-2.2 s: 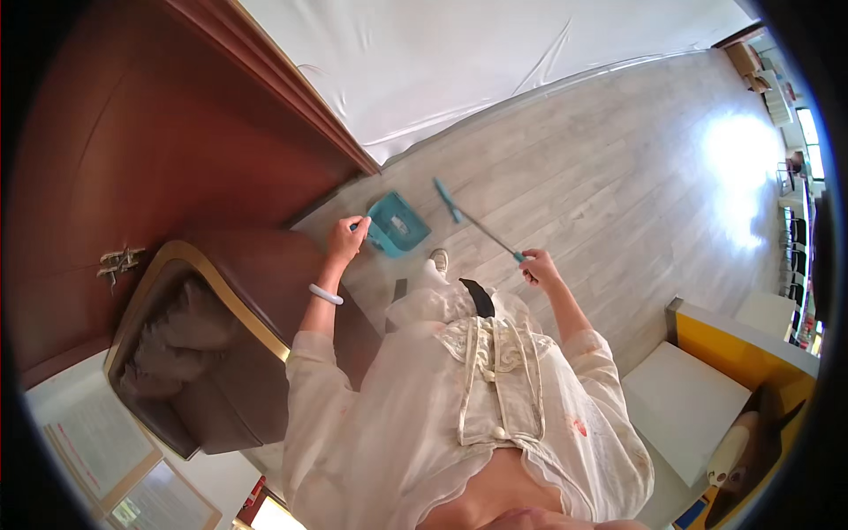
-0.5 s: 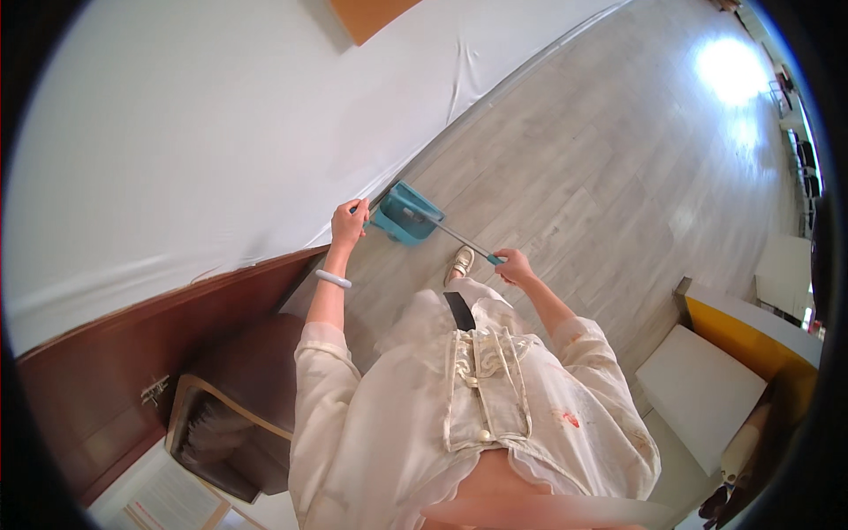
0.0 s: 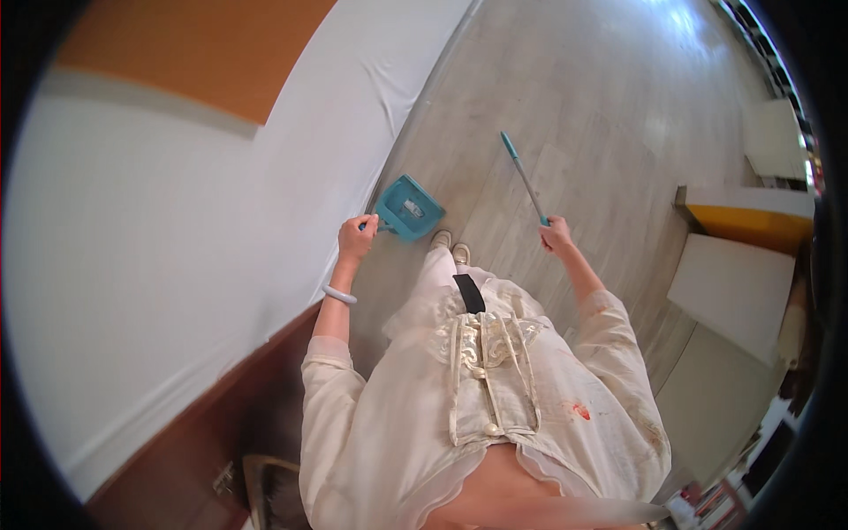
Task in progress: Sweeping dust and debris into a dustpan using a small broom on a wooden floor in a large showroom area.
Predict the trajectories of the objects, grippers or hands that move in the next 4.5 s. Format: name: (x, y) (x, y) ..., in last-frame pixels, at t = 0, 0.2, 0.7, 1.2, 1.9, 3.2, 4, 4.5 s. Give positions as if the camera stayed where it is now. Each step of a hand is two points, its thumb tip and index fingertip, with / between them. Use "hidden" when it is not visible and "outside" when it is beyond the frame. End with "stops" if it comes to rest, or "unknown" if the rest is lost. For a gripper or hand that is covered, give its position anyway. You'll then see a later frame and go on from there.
teal long-handled dustpan: (408, 209) (422, 191) (453, 186) (482, 186) (550, 201) (622, 211) (593, 122) (558, 93)
small teal broom with metal handle: (525, 180) (491, 203) (525, 229) (494, 231) (577, 258) (625, 237) (611, 173) (581, 123)
left hand: (374, 215)/(374, 232) (394, 189)/(390, 204) (422, 177)/(412, 192) (471, 174)/(461, 180) (532, 191)/(524, 192) (611, 187)/(603, 195) (591, 114)/(581, 120) (546, 67)/(540, 75)
right hand: (542, 232)/(542, 227) (507, 255)/(508, 247) (540, 290)/(543, 277) (501, 289)/(507, 279) (556, 295)/(559, 290) (627, 292)/(628, 282) (629, 222)/(627, 217) (578, 172)/(578, 170)

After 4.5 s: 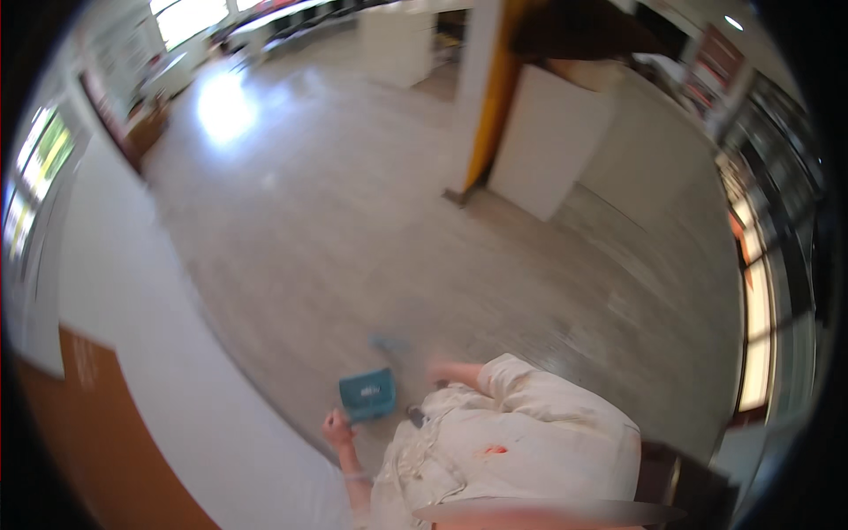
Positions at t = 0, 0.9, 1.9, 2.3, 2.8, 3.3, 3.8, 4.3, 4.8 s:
teal long-handled dustpan: (368, 395) (370, 394) (368, 407) (364, 403) (343, 375) (309, 339) (276, 314) (253, 309) (235, 295)
small teal broom with metal handle: (395, 352) (373, 337) (355, 344) (347, 347) (363, 350) (344, 278) (342, 257) (286, 261) (266, 269)
left hand: (339, 398)/(347, 407) (324, 410)/(331, 419) (326, 432)/(335, 439) (324, 435)/(332, 441) (310, 411)/(322, 416) (286, 390)/(300, 394) (248, 351)/(263, 356) (239, 330)/(250, 335) (229, 310)/(237, 316)
right hand: (444, 374)/(442, 372) (403, 366)/(401, 362) (397, 381)/(393, 380) (379, 366)/(376, 365) (386, 334)/(382, 336) (386, 279)/(382, 274) (374, 254)/(373, 252) (319, 262)/(317, 261) (299, 237)/(298, 241)

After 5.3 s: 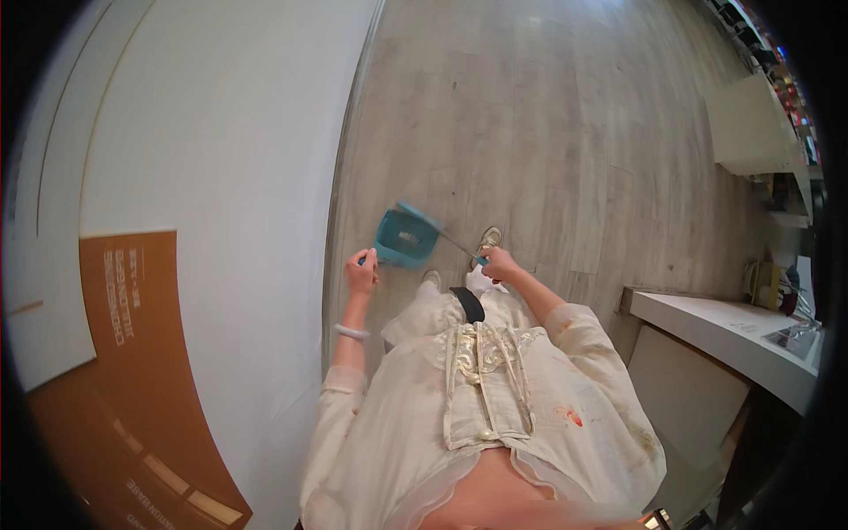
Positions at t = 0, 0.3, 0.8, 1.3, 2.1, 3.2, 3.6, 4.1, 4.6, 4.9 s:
teal long-handled dustpan: (405, 240) (440, 212) (517, 169) (543, 161) (532, 110) (497, 60) (520, 57) (564, 62) (577, 41) (580, 28)
small teal broom with metal handle: (444, 235) (486, 207) (544, 184) (595, 183) (592, 170) (571, 112) (543, 105) (613, 111) (609, 83) (637, 84)
left hand: (373, 250)/(376, 264) (406, 221)/(405, 237) (484, 174)/(478, 188) (519, 160)/(512, 170) (523, 107)/(515, 111) (480, 49)/(473, 57) (497, 36)/(490, 43) (541, 33)/(536, 38) (554, 13)/(549, 20) (558, 9)/(554, 15)
right hand: (489, 268)/(487, 260) (543, 246)/(537, 235) (568, 222)/(564, 216) (608, 234)/(605, 227) (605, 215)/(605, 210) (548, 132)/(554, 136) (560, 132)/(558, 131) (593, 123)/(594, 126) (625, 116)/(622, 116) (634, 104)/(634, 105)

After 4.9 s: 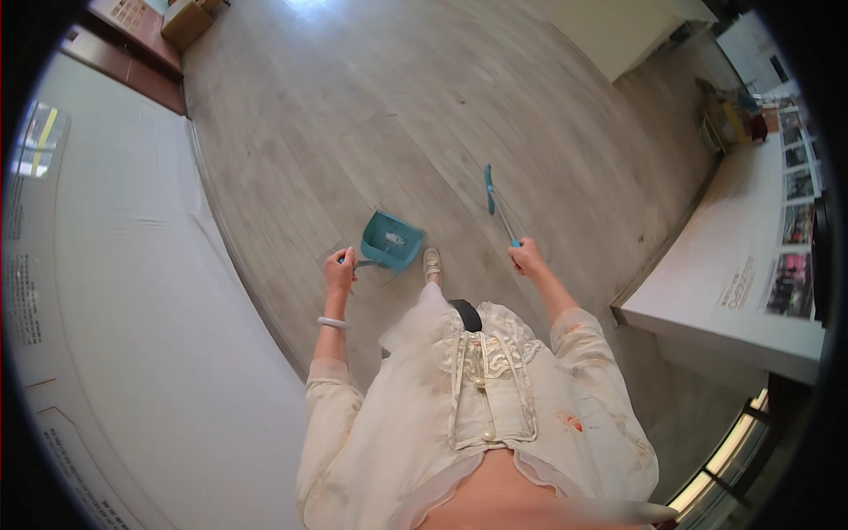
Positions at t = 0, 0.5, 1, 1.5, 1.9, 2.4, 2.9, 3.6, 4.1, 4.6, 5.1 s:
teal long-handled dustpan: (391, 242) (368, 206) (387, 154) (410, 122) (423, 95) (424, 64) (432, 36) (454, 15) outside outside outside
small teal broom with metal handle: (501, 212) (425, 225) (455, 133) (455, 120) (483, 75) (457, 69) (462, 56) (485, 18) (487, 4) outside outside
left hand: (350, 248)/(354, 263) (344, 205)/(345, 220) (361, 167)/(365, 181) (362, 132)/(370, 144) (383, 104)/(390, 115) (391, 62)/(397, 74) (409, 39)/(412, 48) (426, 16)/(430, 22) outside outside outside
right hand: (512, 257)/(512, 250) (477, 239)/(471, 231) (480, 174)/(478, 167) (513, 132)/(506, 129) (506, 104)/(504, 101) (509, 78)/(501, 78) (494, 68)/(490, 68) (501, 38)/(502, 37) (528, 20)/(522, 21) outside outside

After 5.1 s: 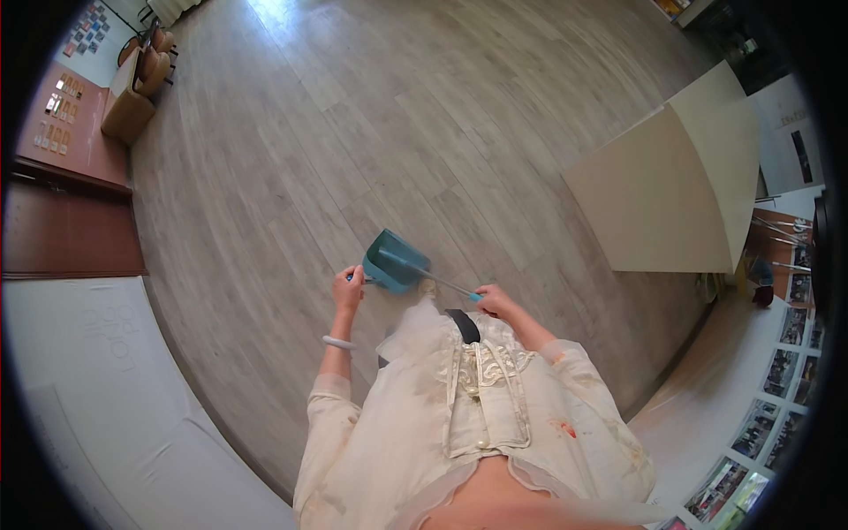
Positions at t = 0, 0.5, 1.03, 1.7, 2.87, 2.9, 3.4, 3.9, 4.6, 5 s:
teal long-handled dustpan: (395, 262) (381, 232) (392, 197) (463, 123) (462, 84) (459, 80) (433, 54) (450, 36) (461, 9) outside
small teal broom with metal handle: (435, 277) (455, 191) (438, 188) (491, 152) (510, 104) (511, 101) (472, 97) (473, 75) (521, 36) (482, 26)
left hand: (361, 267)/(365, 279) (356, 243)/(361, 255) (360, 212)/(368, 225) (430, 120)/(430, 132) (442, 68)/(437, 78) (441, 66)/(437, 76) (431, 48)/(427, 55) (427, 27)/(425, 38) (427, 0)/(429, 7) outside
right hand: (482, 305)/(475, 292) (479, 237)/(478, 228) (497, 201)/(489, 195) (535, 177)/(529, 173) (525, 144)/(527, 142) (520, 139)/(523, 137) (499, 114)/(498, 115) (495, 94)/(494, 92) (530, 56)/(529, 56) (510, 36)/(505, 38)

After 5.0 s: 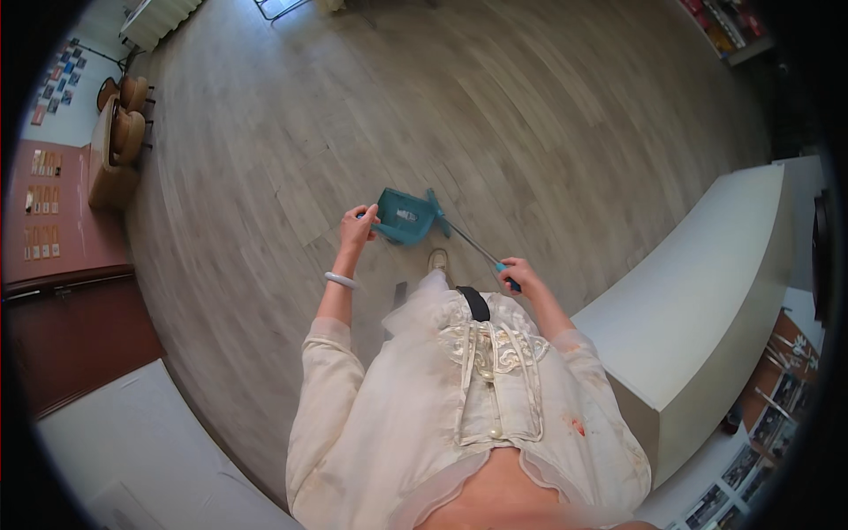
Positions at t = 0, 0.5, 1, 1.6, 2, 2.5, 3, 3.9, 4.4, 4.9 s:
teal long-handled dustpan: (404, 217) (386, 199) (381, 167) (379, 142) (335, 141) (296, 139) (286, 102) (377, 26) (417, 1) outside
small teal broom with metal handle: (466, 238) (444, 179) (442, 136) (418, 132) (375, 68) (346, 123) (368, 65) (452, 29) (442, 29) outside
left hand: (373, 206)/(375, 220) (368, 205)/(369, 218) (344, 193)/(352, 202) (332, 175)/(343, 183) (291, 177)/(305, 181) (272, 164)/(284, 169) (280, 125)/(285, 134) (339, 30)/(338, 38) outside outside
right hand: (501, 278)/(498, 263) (479, 224)/(476, 211) (485, 161)/(480, 155) (468, 129)/(458, 130) (417, 77)/(414, 75) (390, 100)/(382, 102) (415, 60)/(413, 62) (472, 48)/(474, 48) (477, 45)/(477, 47) (509, 19)/(511, 20)

